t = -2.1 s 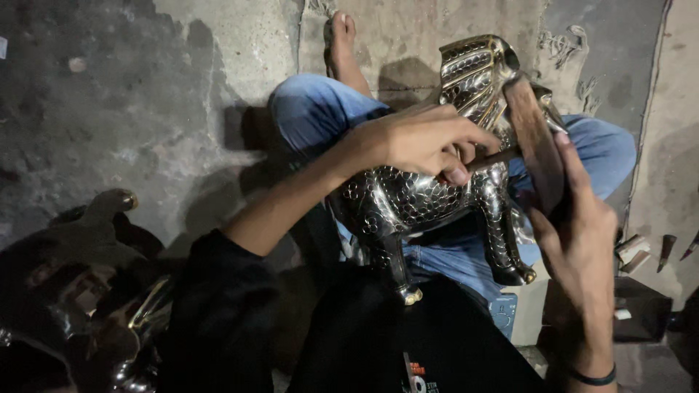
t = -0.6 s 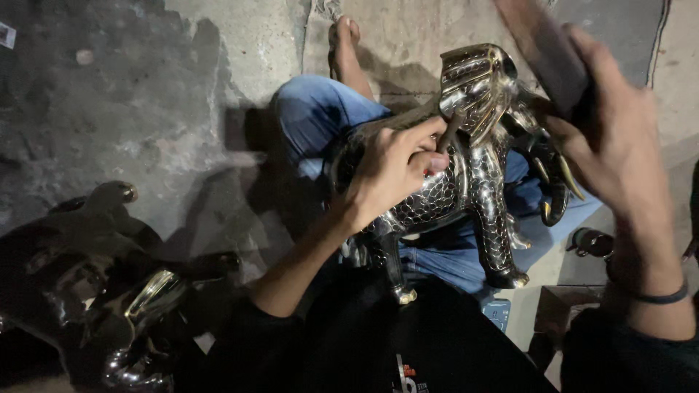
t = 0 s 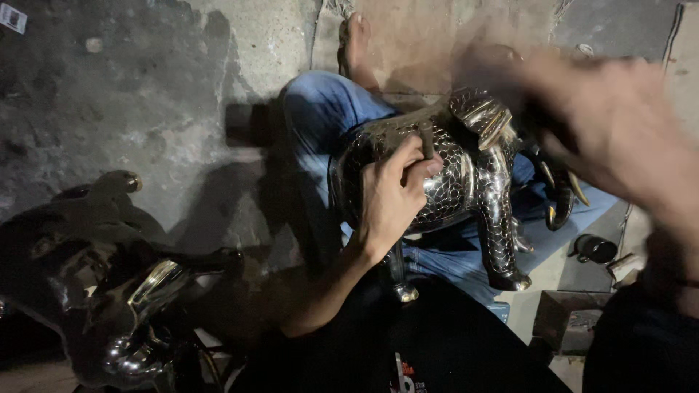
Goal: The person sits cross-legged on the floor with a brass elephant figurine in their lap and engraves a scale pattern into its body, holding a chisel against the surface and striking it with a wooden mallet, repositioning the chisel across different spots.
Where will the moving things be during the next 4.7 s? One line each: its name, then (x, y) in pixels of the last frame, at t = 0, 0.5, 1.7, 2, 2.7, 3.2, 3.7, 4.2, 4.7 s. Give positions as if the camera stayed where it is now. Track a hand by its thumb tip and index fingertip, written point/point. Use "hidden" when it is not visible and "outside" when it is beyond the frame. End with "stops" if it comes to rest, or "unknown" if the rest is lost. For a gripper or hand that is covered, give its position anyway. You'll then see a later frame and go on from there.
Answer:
metal chisel with red band: (428, 145) (414, 174) (477, 164) (477, 165) (481, 184) (482, 183) (480, 197) (476, 166) (444, 136)
flat wooden mallet: (505, 76) (416, 149) (631, 154) (637, 168) (558, 184) (602, 176) (533, 201) (563, 167) (496, 110)
left hand: (427, 162)/(430, 157) (428, 173)/(422, 166) (455, 170)/(486, 152) (457, 170)/(489, 152) (455, 179)/(490, 174) (460, 190)/(493, 182) (462, 194)/(488, 194) (454, 168)/(481, 153) (440, 153)/(439, 141)
right hand: (527, 123)/(493, 54) (536, 124)/(445, 101) (550, 198)/(597, 171) (548, 213)/(580, 172) (524, 230)/(591, 173) (535, 228)/(607, 196) (535, 238)/(587, 203) (550, 208)/(607, 161) (544, 143)/(531, 74)

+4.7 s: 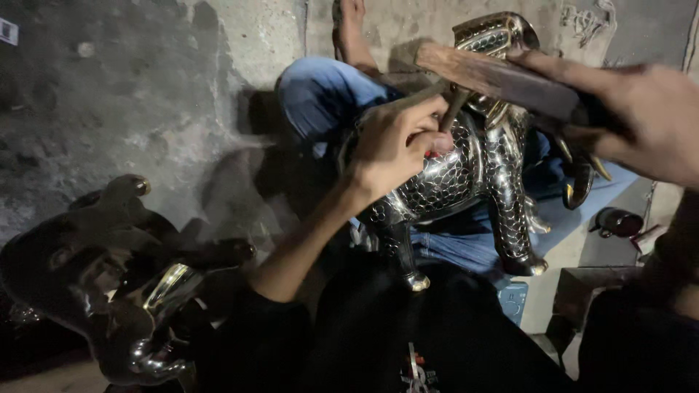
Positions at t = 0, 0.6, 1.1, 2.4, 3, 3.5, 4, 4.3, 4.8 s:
metal chisel with red band: (450, 116) (412, 129) (415, 94) (477, 115) (457, 93) (428, 87) (409, 96) (406, 98) (411, 105)
flat wooden mallet: (505, 83) (420, 74) (553, 73) (644, 64) (530, 40) outside (447, 9) (400, 55) (417, 17)
left hand: (446, 134)/(445, 121) (422, 144)/(421, 137) (432, 114)/(429, 97) (462, 122)/(491, 91) (451, 110)/(464, 88) (433, 102)/(433, 90) (423, 107)/(416, 99) (420, 113)/(411, 108) (421, 118)/(410, 117)
right hand: (559, 114)/(542, 40) (507, 100)/(452, 44) (534, 133)/(570, 53) (576, 99)/(643, 52) (536, 79)/(535, 4) (511, 41)/outside (495, 39)/outside (469, 36)/outside (473, 41)/outside

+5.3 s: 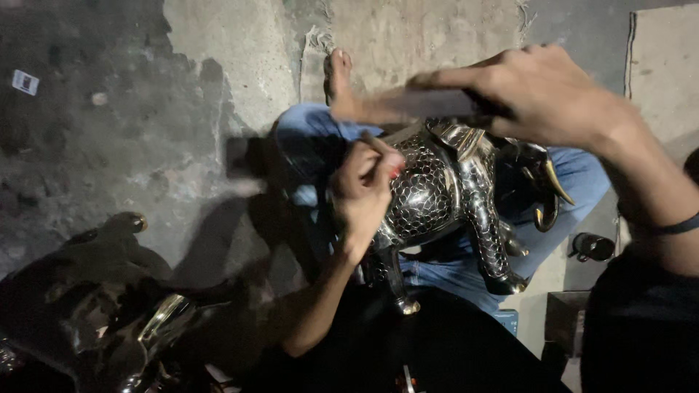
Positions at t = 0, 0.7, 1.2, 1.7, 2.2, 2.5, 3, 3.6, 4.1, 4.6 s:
metal chisel with red band: (379, 147) (386, 153) (388, 155) (408, 141) (435, 139) (457, 143) (481, 169) (478, 164) (471, 150) (451, 136)
flat wooden mallet: (413, 106) (422, 83) (398, 112) (432, 65) (479, 115) (536, 118) (559, 146) (527, 154) (514, 133) (488, 108)
left hand: (395, 154)/(391, 151) (407, 164)/(396, 160) (409, 165)/(396, 158) (413, 157)/(406, 150) (429, 155)/(433, 146) (448, 157)/(469, 131) (462, 183)/(490, 174) (456, 175)/(489, 162) (453, 161)/(479, 142) (441, 154)/(455, 125)
right hand: (488, 114)/(434, 70) (473, 107)/(466, 52) (463, 79)/(405, 59) (510, 109)/(462, 66) (520, 136)/(506, 84) (517, 173)/(544, 136) (527, 193)/(572, 149) (524, 194)/(565, 144) (539, 188)/(551, 125) (524, 149)/(524, 86)

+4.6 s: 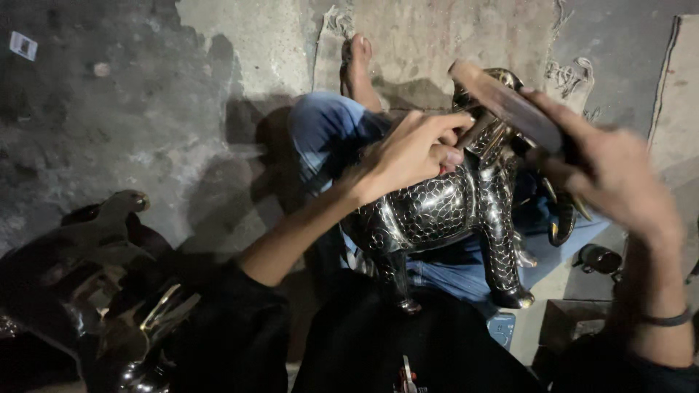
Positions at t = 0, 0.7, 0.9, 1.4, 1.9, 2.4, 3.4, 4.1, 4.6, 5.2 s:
metal chisel with red band: (469, 136) (427, 133) (427, 139) (428, 137) (445, 130) (468, 142) (487, 154) (499, 180) (488, 166) (282, 144)
flat wooden mallet: (510, 108) (528, 72) (528, 60) (463, 88) (517, 48) (539, 105) (637, 152) (635, 178) (639, 168) (569, 237)
left hand: (457, 154)/(474, 124) (437, 146)/(429, 138) (438, 152)/(426, 148) (437, 150)/(428, 142) (450, 149)/(449, 131) (460, 156)/(473, 141) (479, 166)/(506, 143) (475, 185)/(499, 183) (471, 174)/(502, 166) (296, 136)/(272, 120)
right hand: (543, 155)/(552, 88) (522, 134)/(545, 64) (509, 117)/(542, 55) (533, 103)/(502, 38) (557, 127)/(530, 60) (565, 149)/(599, 78) (562, 198)/(602, 187) (557, 214)/(604, 182) (538, 211)/(597, 164) (544, 237)/(584, 231)

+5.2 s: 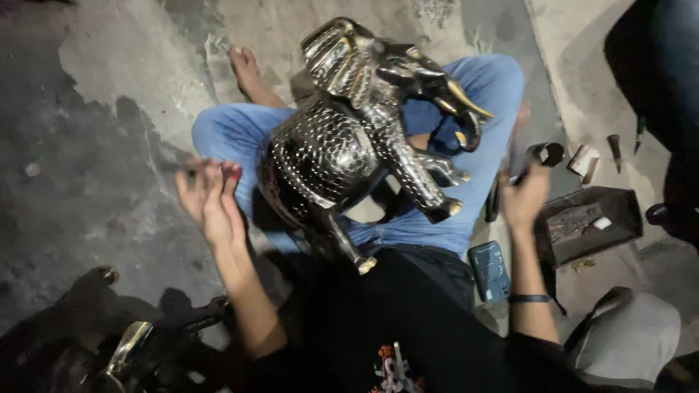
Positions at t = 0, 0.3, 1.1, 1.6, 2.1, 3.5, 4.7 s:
metal chisel with red band: (208, 168) (193, 207) hidden hidden (231, 220) (333, 142) (331, 158)
flat wooden mallet: (518, 153) hidden hidden hidden hidden (564, 104) (309, 127)
left hand: (216, 156)/(191, 150) (202, 191)/(185, 189) (253, 220)/(259, 210) (255, 222)/(241, 206) (245, 207)/(206, 206) (352, 151)/(338, 137) (348, 162)/(344, 156)
right hand: (497, 163)/(528, 141) (464, 173)/(476, 159) (451, 160)/(459, 136) (461, 155)/(491, 125) (489, 153)/(505, 137) (563, 84)/(550, 99) (392, 102)/(362, 98)

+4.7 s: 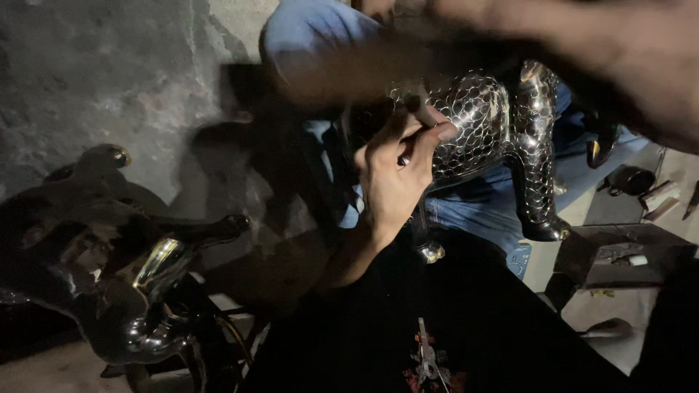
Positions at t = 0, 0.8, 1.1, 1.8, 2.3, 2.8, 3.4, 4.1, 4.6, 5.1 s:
metal chisel with red band: (422, 114) (469, 100) (493, 106) (413, 78) (384, 64) (498, 106) (516, 150) (448, 76) (439, 108) (455, 110)
flat wooden mallet: (404, 63) (539, 37) (611, 84) (682, 191) (653, 167) (694, 143) (657, 149) (681, 133) (550, 46) (486, 70)
left hand: (439, 125)/(441, 118) (455, 116)/(462, 94) (470, 118)/(494, 95) (426, 99)/(429, 91) (410, 98)/(400, 76) (482, 117)/(524, 92) (490, 150)/(522, 153) (455, 99)/(460, 70) (448, 120)/(445, 118) (450, 120)/(453, 109)
right hand: (523, 70)/(487, 49) (599, 103)/(564, 37) (609, 168)/(621, 74) (643, 180)/(688, 175) (615, 159)/(648, 159) (678, 145)/(666, 144) (594, 171)/(668, 146) (621, 156)/(689, 132) (607, 102)/(612, 49) (568, 93)/(514, 32)

